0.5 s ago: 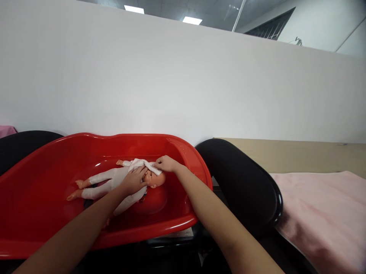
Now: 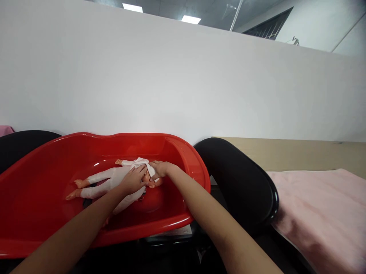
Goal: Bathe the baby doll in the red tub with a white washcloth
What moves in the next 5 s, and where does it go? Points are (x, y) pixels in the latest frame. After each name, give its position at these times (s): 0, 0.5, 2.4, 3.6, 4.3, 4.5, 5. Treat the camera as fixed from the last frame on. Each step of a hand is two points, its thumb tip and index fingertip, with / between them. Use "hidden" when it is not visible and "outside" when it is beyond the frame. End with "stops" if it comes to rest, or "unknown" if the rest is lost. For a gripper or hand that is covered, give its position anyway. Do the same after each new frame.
white washcloth: (146, 164) (154, 163) (152, 165) (147, 170) stops
right hand: (151, 183)/(147, 165) (155, 184)/(154, 160) (151, 185)/(149, 162) (146, 182)/(143, 162) (145, 182)/(142, 162) (148, 183)/(144, 165) (150, 183)/(145, 165)

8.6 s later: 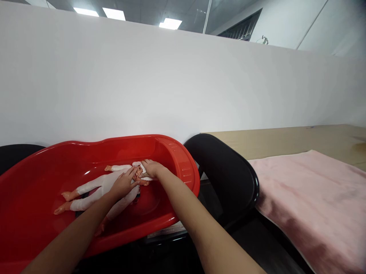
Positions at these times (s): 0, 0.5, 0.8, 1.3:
right hand: (138, 178)/(140, 168) (144, 185)/(138, 163) (140, 185)/(140, 161) (145, 183)/(139, 166)

